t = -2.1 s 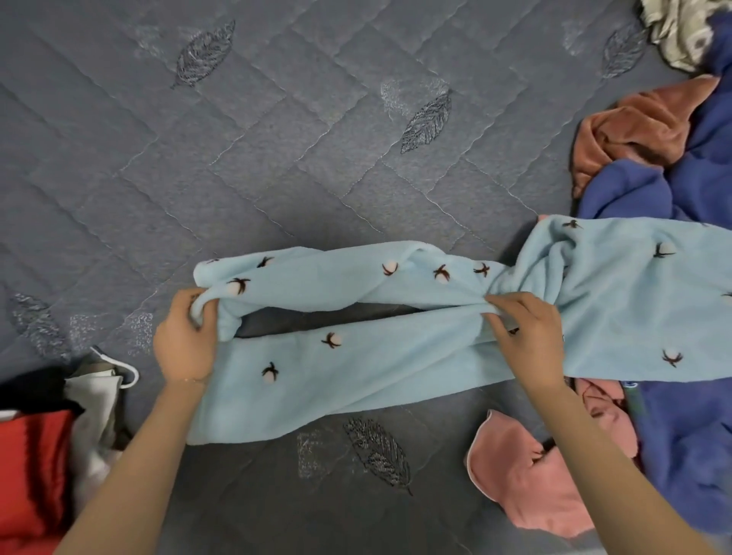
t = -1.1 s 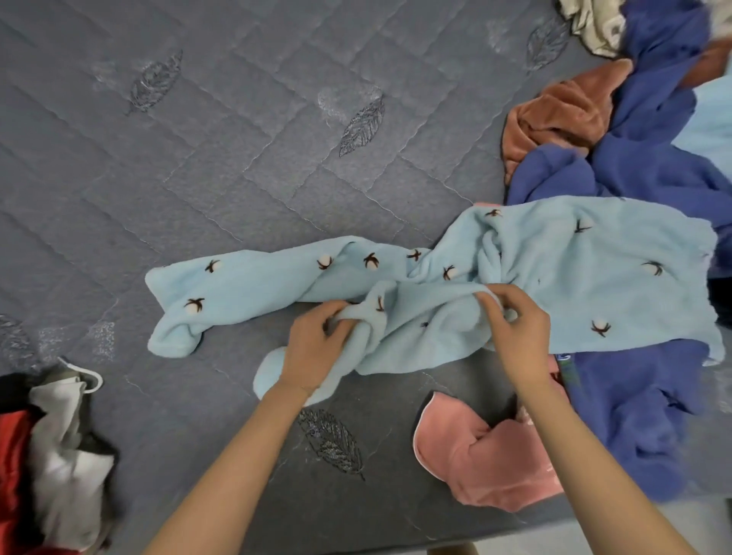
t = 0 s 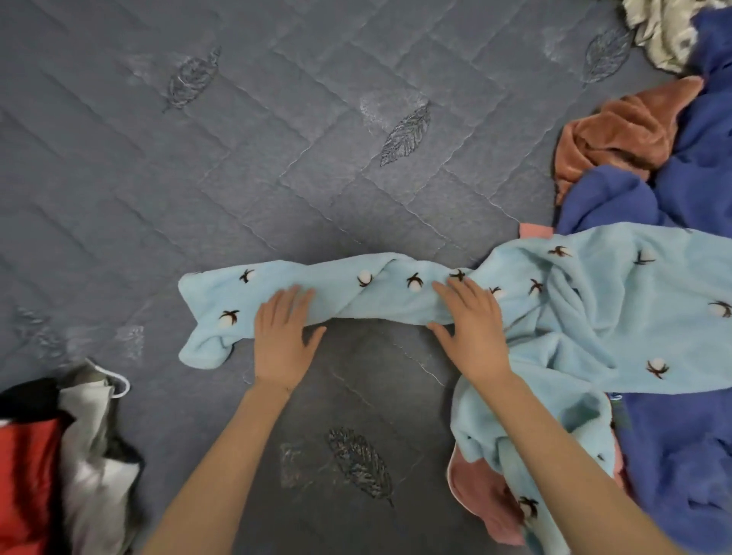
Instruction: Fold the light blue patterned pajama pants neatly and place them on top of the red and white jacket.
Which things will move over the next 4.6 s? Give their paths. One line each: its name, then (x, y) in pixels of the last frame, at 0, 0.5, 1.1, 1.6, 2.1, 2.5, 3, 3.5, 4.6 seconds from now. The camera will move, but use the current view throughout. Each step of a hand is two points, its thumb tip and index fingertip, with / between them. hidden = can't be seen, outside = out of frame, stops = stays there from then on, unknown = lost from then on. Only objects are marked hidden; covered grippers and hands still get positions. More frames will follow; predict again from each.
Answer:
light blue patterned pajama pants: (526, 315) (517, 292) (510, 285) (510, 290) (568, 345) (474, 335) (506, 306) (504, 291) (553, 315)
left hand: (322, 326)/(307, 294) (185, 284)/(182, 280) (245, 292)/(199, 279) (158, 263)/(156, 254) (22, 282)/(12, 314) (147, 266)/(127, 266) (198, 298)/(194, 308) (209, 234)/(184, 213) (570, 407)/(535, 355)
right hand: (431, 330)/(439, 289) (466, 240)/(462, 242) (412, 298)/(428, 233) (451, 256)/(447, 252) (498, 286)/(500, 306) (472, 270)/(470, 268) (439, 274)/(467, 240) (442, 238)/(459, 221) (567, 368)/(613, 335)

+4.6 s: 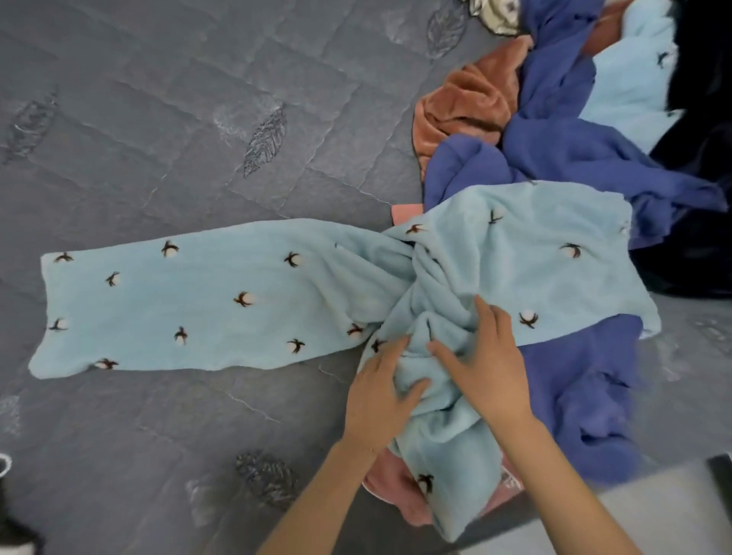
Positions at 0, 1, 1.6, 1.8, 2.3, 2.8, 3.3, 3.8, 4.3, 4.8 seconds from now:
light blue patterned pajama pants: (412, 292) (339, 311) (288, 276) (261, 301) (280, 298) (313, 302) (373, 285) (394, 270) (429, 263) (343, 285)
left hand: (431, 380)/(408, 334) (191, 372)/(175, 347) (42, 330)/(27, 319) (17, 286)/outside (77, 269)/(62, 245) (179, 271)/(166, 240) (375, 247)/(360, 223) (499, 240)/(479, 209) (585, 240)/(566, 212) (448, 241)/(422, 240)
right hand: (430, 341)/(474, 299) (221, 348)/(211, 317) (287, 304)/(305, 295) (285, 265)/(294, 264) (275, 239)/(285, 236) (272, 253)/(292, 211) (469, 245)/(489, 207) (582, 238)/(642, 212) (608, 200)/(606, 219) (458, 261)/(444, 243)

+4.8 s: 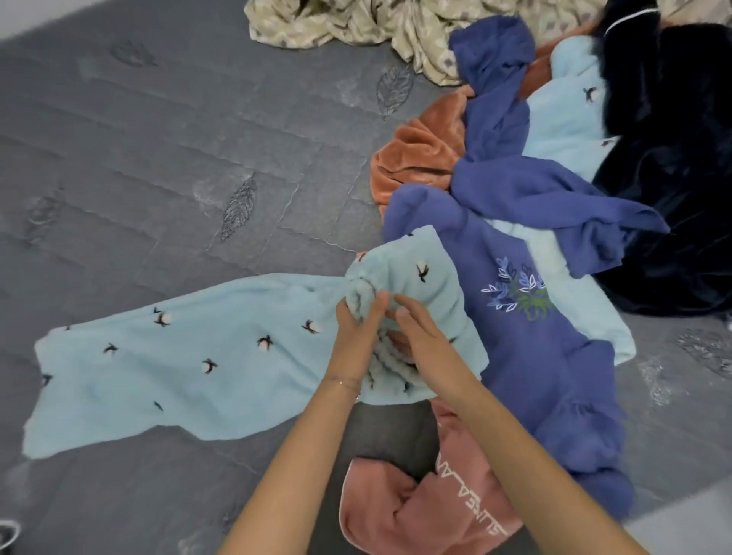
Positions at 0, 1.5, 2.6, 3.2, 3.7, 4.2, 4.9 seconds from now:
light blue patterned pajama pants: (292, 343) (147, 381) (146, 382) (168, 385) (162, 378) (188, 372) (192, 364)
left hand: (386, 292)/(370, 290) (23, 373)/(15, 369) (218, 412)/(206, 395) (216, 460)/(186, 471) (267, 422)/(240, 427) (289, 428)/(263, 417) (199, 365)/(188, 343)
right hand: (395, 311)/(386, 293) (143, 319)/(168, 312) (208, 342)/(252, 340) (233, 301)/(245, 312) (240, 324)/(245, 311) (266, 277)/(287, 289) (283, 278)/(288, 266)

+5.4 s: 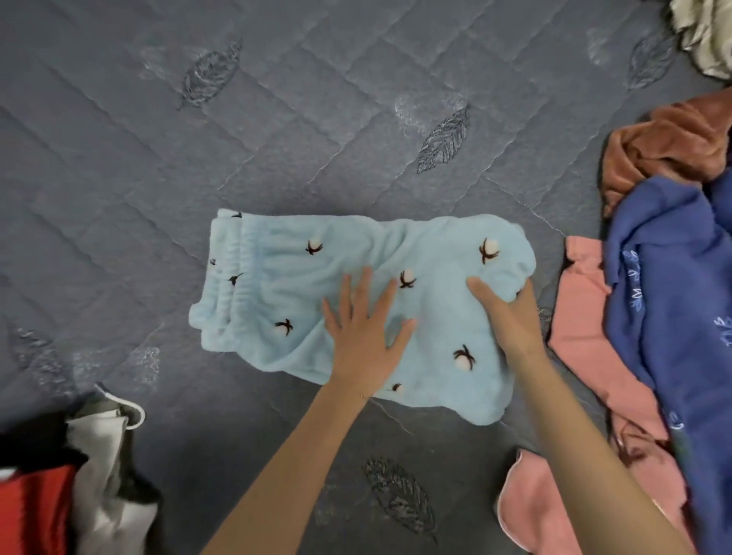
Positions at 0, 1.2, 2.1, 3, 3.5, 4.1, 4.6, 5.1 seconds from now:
light blue patterned pajama pants: (372, 303) (309, 282) (323, 309) (338, 367) (203, 396) (65, 458) (105, 454) (47, 478)
left hand: (410, 316)/(392, 275) (272, 315)/(245, 272) (229, 365)/(199, 362) (192, 454)/(184, 416) unknown
right hand: (468, 276)/(491, 261) (273, 275)/(274, 228) (286, 279)/(289, 259) (315, 413)/(326, 380) unknown

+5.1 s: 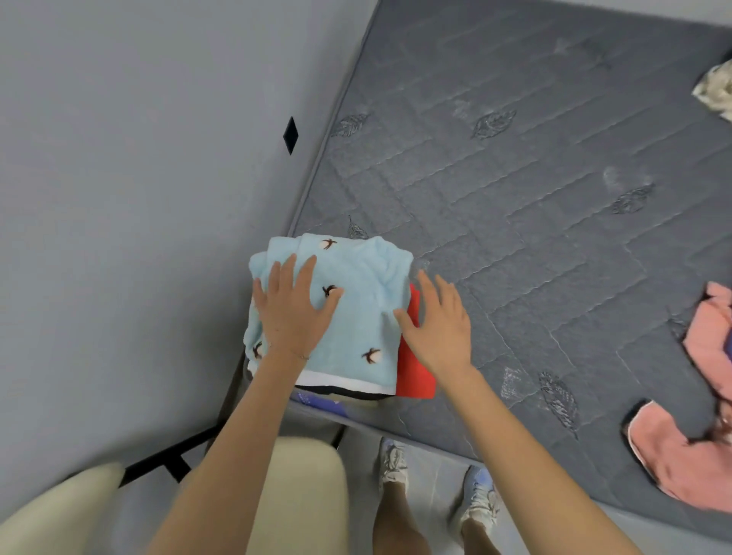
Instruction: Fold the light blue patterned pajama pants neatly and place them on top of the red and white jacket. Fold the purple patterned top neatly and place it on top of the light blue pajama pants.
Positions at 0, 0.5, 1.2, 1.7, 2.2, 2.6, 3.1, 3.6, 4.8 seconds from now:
light blue patterned pajama pants: (337, 315) (294, 295) stops
purple top with floral embroidery: outside outside outside outside outside outside outside outside (715, 295)
left hand: (339, 288)/(311, 261) (583, 363)/(532, 303) outside outside outside outside outside outside outside
right hand: (396, 308)/(425, 268) (628, 394)/(665, 334) outside outside outside outside outside outside outside

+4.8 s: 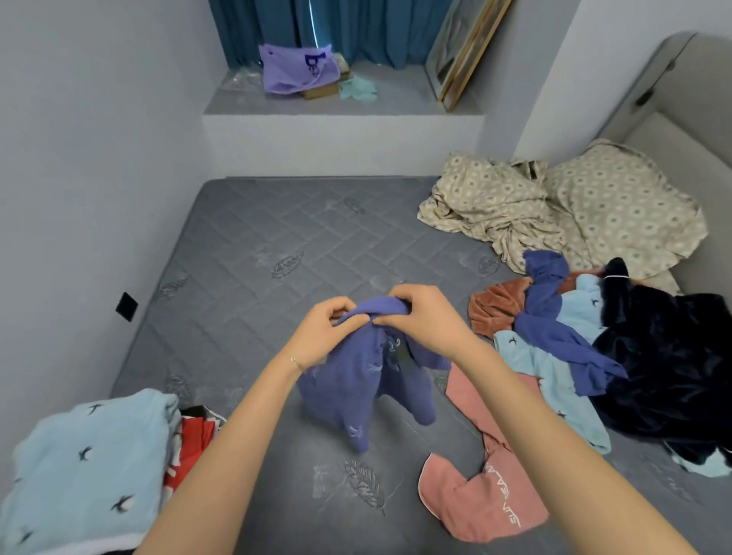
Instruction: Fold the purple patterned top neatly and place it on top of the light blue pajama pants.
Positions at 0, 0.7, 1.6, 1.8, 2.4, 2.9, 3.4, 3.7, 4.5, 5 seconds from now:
purple top with floral embroidery: (368, 366) (377, 330) (345, 340) (342, 340) (383, 370) (382, 375) (370, 379) (385, 346) (384, 409) (370, 421)
left hand: (365, 320)/(363, 323) (310, 321)/(302, 336) (348, 268)/(336, 293) (355, 271)/(342, 298) (382, 345)/(378, 342) (363, 317)/(368, 327) (360, 321)/(359, 333) (334, 307)/(334, 318) (343, 391)/(339, 398) (326, 435)/(319, 447)
right hand: (375, 319)/(398, 318) (425, 274)/(443, 287) (351, 351)/(366, 327) (339, 353)/(359, 348) (394, 305)/(399, 323) (405, 336)/(409, 312) (387, 330)/(398, 334) (407, 280)/(419, 292) (397, 399)/(401, 396) (383, 407)/(389, 395)

